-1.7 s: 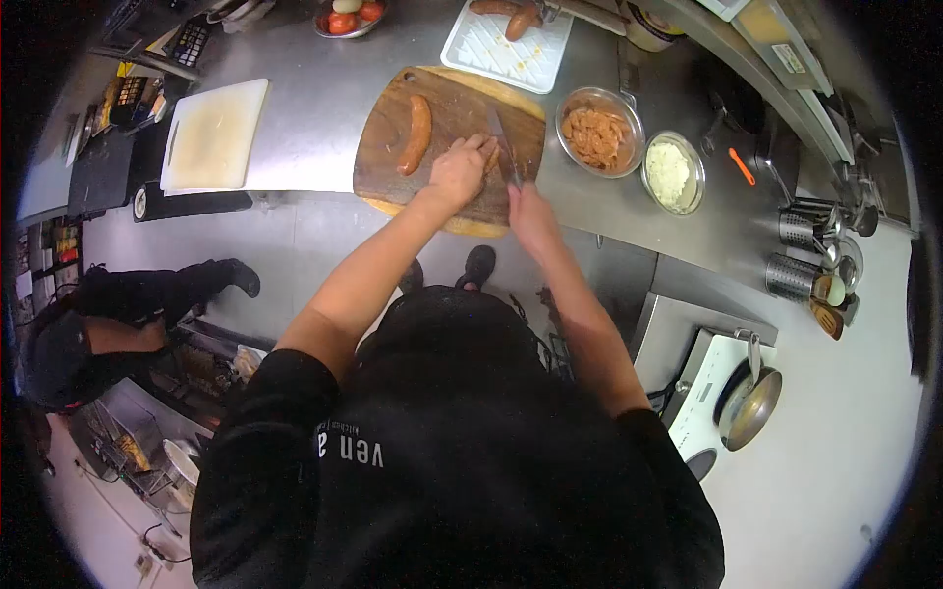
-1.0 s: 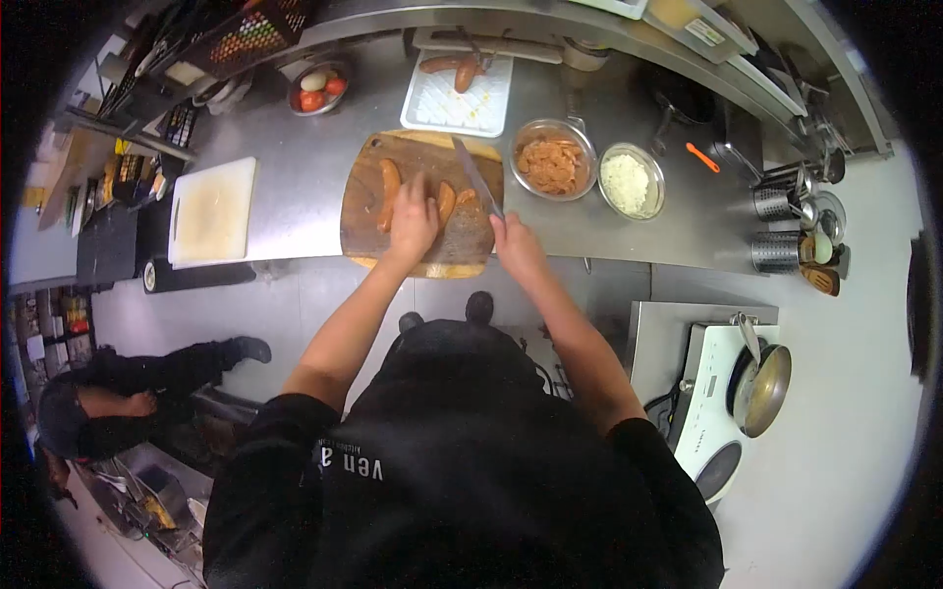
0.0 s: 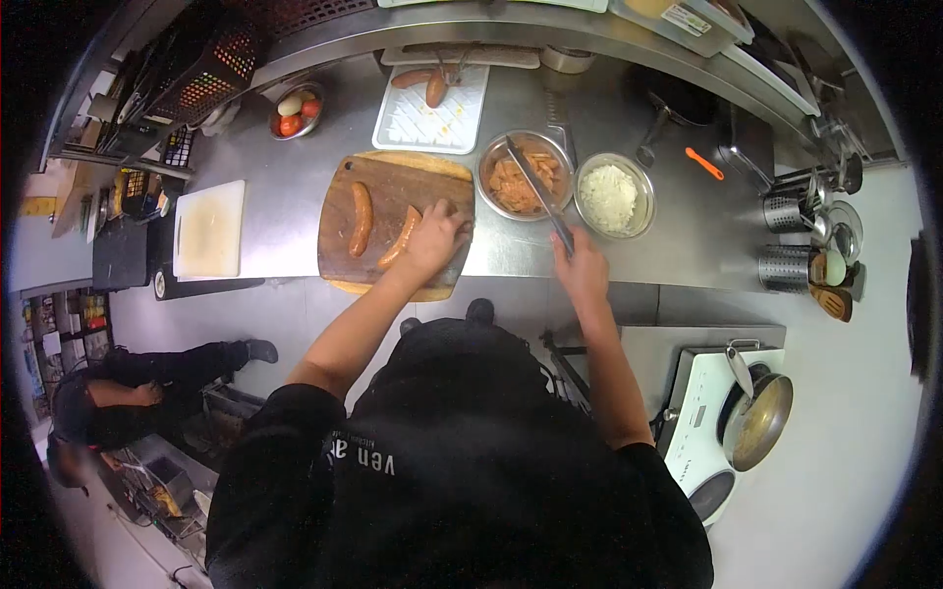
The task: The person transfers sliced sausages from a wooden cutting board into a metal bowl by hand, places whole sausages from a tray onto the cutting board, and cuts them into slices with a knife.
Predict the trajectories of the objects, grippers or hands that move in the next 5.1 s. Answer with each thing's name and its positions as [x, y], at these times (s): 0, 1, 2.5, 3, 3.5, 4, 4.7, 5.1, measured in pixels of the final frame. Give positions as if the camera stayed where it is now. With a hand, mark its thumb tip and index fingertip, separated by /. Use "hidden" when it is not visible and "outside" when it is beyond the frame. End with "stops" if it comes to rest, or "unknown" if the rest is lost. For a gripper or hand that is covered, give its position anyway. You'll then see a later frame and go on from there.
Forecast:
chef's knife with dark handle: [539, 191] [620, 240] [636, 189] [274, 253] [218, 238] [214, 235] [216, 192] [219, 191]
steel santoku knife with dimpled blade: [556, 112] [562, 106] [428, 149] [248, 249] [218, 227] stops
left hand: [461, 232]/[464, 219] [580, 144]/[563, 132] [423, 196]/[421, 198] [244, 275]/[242, 284] [206, 250]/[211, 258] stops
right hand: [558, 238]/[570, 231] [607, 286]/[607, 297] [621, 234]/[614, 236] [291, 277]/[302, 289] [229, 250]/[243, 260] [217, 244]/[241, 245] [217, 203]/[240, 203] [222, 201]/[243, 203]

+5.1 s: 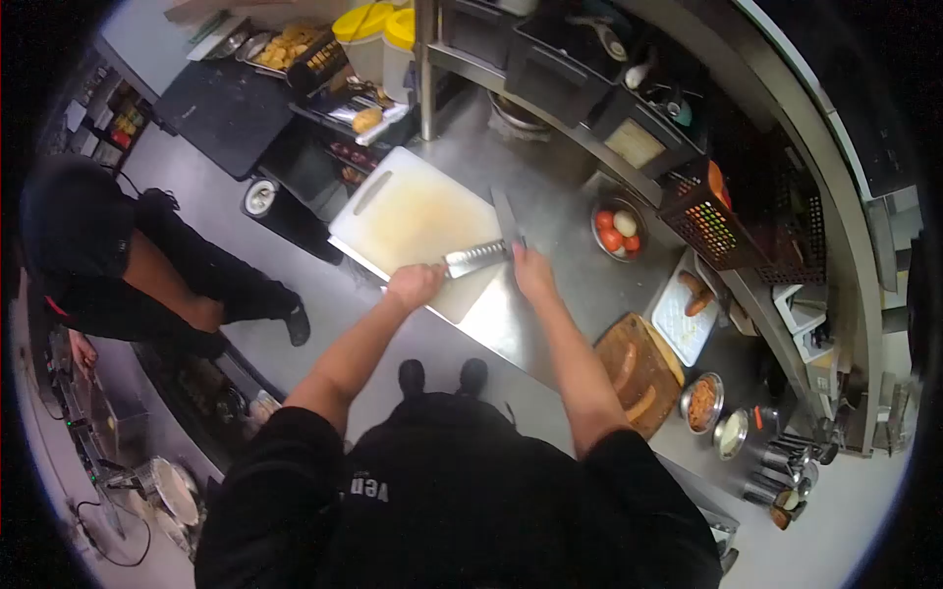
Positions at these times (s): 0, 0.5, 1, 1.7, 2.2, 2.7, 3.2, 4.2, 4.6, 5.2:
chef's knife with dark handle: [508, 224] [522, 230] [507, 263] [446, 230] [495, 256] [514, 276] [469, 253] [490, 241] [493, 255] [514, 229]
right hand: [516, 245]/[522, 261] [545, 267]/[545, 257] [520, 302]/[516, 288] [461, 266]/[460, 250] [508, 297]/[505, 283] [517, 306]/[518, 297] [476, 289]/[479, 289] [504, 266]/[504, 286] [512, 278]/[509, 297] [529, 251]/[523, 272]

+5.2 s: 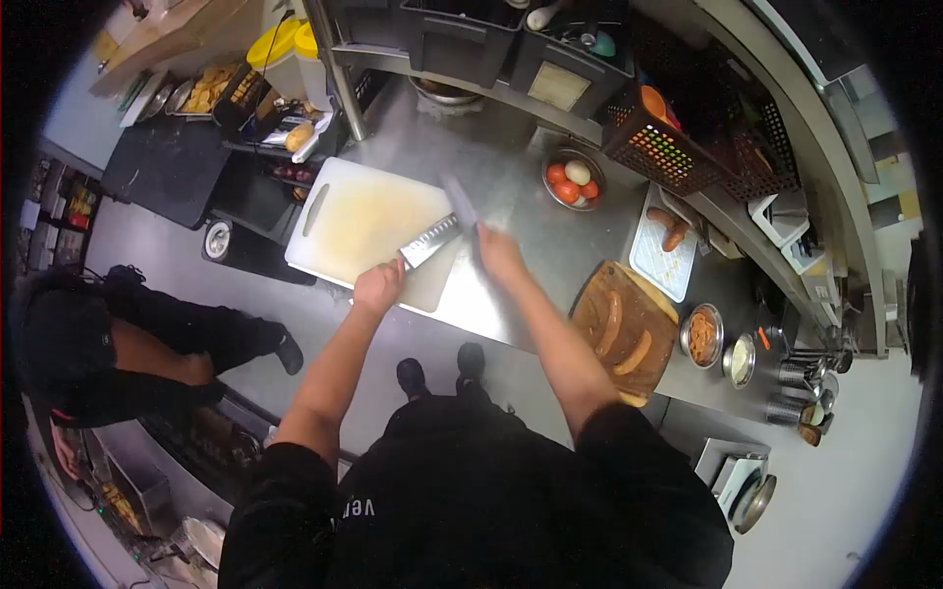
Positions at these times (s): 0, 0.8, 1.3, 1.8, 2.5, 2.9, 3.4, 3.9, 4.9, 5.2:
chef's knife with dark handle: [463, 205] [403, 227] [423, 225] [667, 331] [680, 352] [675, 362] [674, 360] [672, 359] [674, 360] [666, 339]
steel santoku knife with dimpled blade: [426, 243] [430, 237] [438, 227] [508, 233] stops
left hand: [400, 262]/[391, 276] [405, 262]/[394, 273] [410, 261]/[399, 271] [585, 317]/[588, 303] [657, 353]/[664, 338] [657, 353]/[664, 336] [655, 353]/[662, 337] stops
right hand: [482, 223]/[483, 246] [431, 260]/[429, 247] [442, 252]/[444, 243] [659, 366]/[655, 367] [679, 381]/[678, 381] [674, 387]/[675, 388] [675, 389]/[675, 389] [674, 385]/[674, 386] [675, 386]/[675, 389] [666, 367]/[665, 370]

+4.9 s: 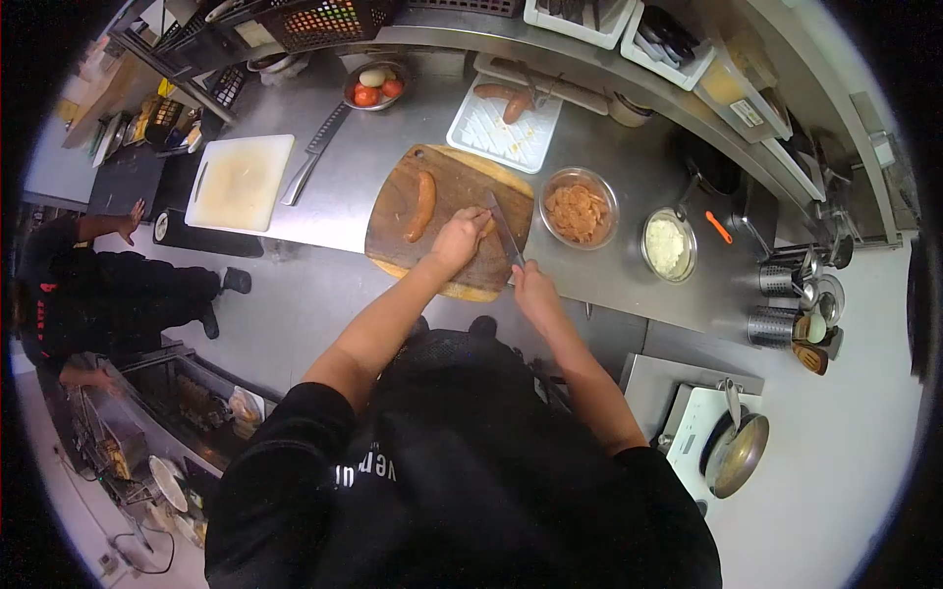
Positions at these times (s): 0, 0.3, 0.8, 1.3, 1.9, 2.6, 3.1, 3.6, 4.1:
chef's knife with dark handle: [507, 233] [495, 210] [504, 206] [498, 227] [499, 216] [489, 226] [491, 228] [490, 234] [487, 227]
left hand: [484, 233]/[491, 214] [481, 232]/[489, 217] [481, 235]/[487, 213] [477, 233]/[486, 218] [474, 239]/[482, 218] [473, 237]/[480, 219] [470, 241]/[477, 219] stops
right hand: [515, 266]/[526, 274] [502, 244]/[512, 252] [514, 238]/[524, 246] [508, 259]/[519, 266] [510, 249]/[520, 257] [494, 259]/[503, 265] [503, 263]/[514, 270] [500, 269]/[512, 275] [500, 259]/[511, 266]

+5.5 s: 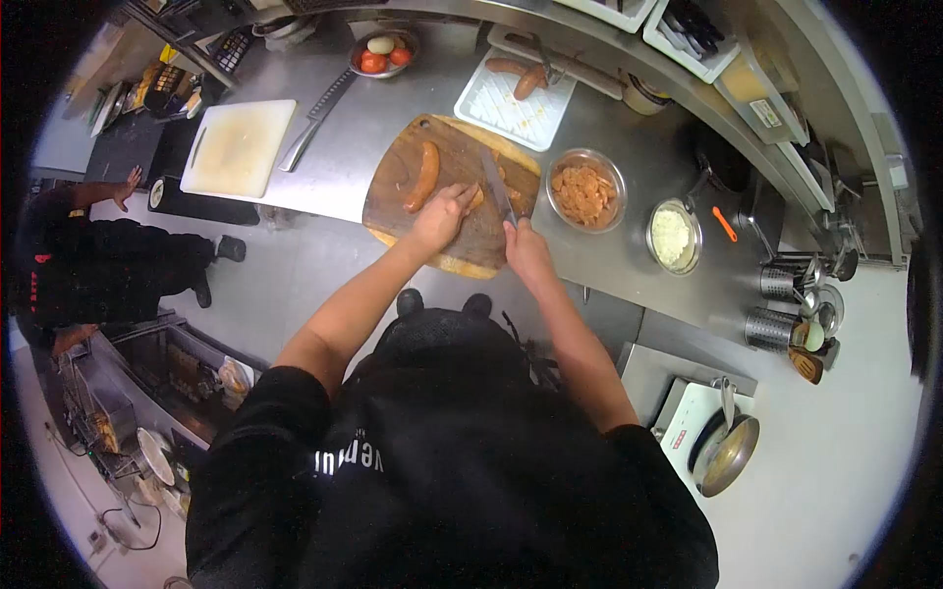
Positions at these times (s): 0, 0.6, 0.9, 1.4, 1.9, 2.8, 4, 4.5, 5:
chef's knife with dark handle: [497, 187] [489, 203] [490, 217] [487, 207] [476, 183] [484, 192] [484, 213] [487, 200] [490, 203]
right hand: [506, 224]/[517, 233] [498, 235]/[510, 243] [495, 244]/[506, 250] [498, 241]/[511, 251] [484, 223]/[494, 230] [492, 220]/[503, 228] [493, 242]/[504, 251] [499, 235]/[510, 244] [499, 236]/[510, 246]

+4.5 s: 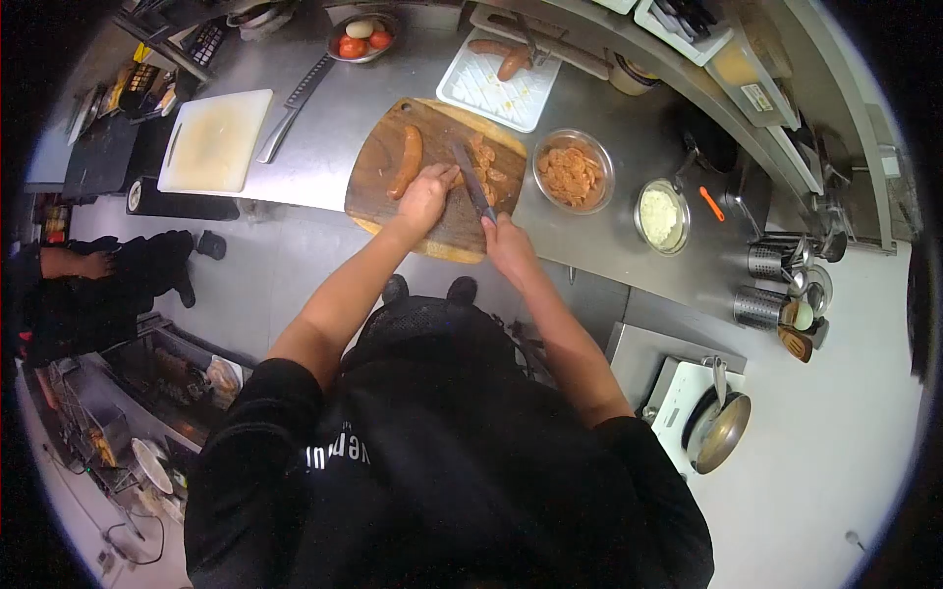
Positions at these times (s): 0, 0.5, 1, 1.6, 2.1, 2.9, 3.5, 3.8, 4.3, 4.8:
chef's knife with dark handle: [473, 184] [476, 187] [468, 181] [470, 175] [467, 184] [466, 186] [469, 185] [466, 183] [452, 169] [462, 184]
right hand: [486, 219]/[498, 228] [486, 220]/[498, 229] [482, 221]/[495, 230] [483, 210]/[496, 220] [479, 219]/[492, 230] [479, 222]/[491, 233] [482, 221]/[494, 231] [482, 217]/[494, 230] [459, 205]/[470, 214] [477, 224]/[488, 237]

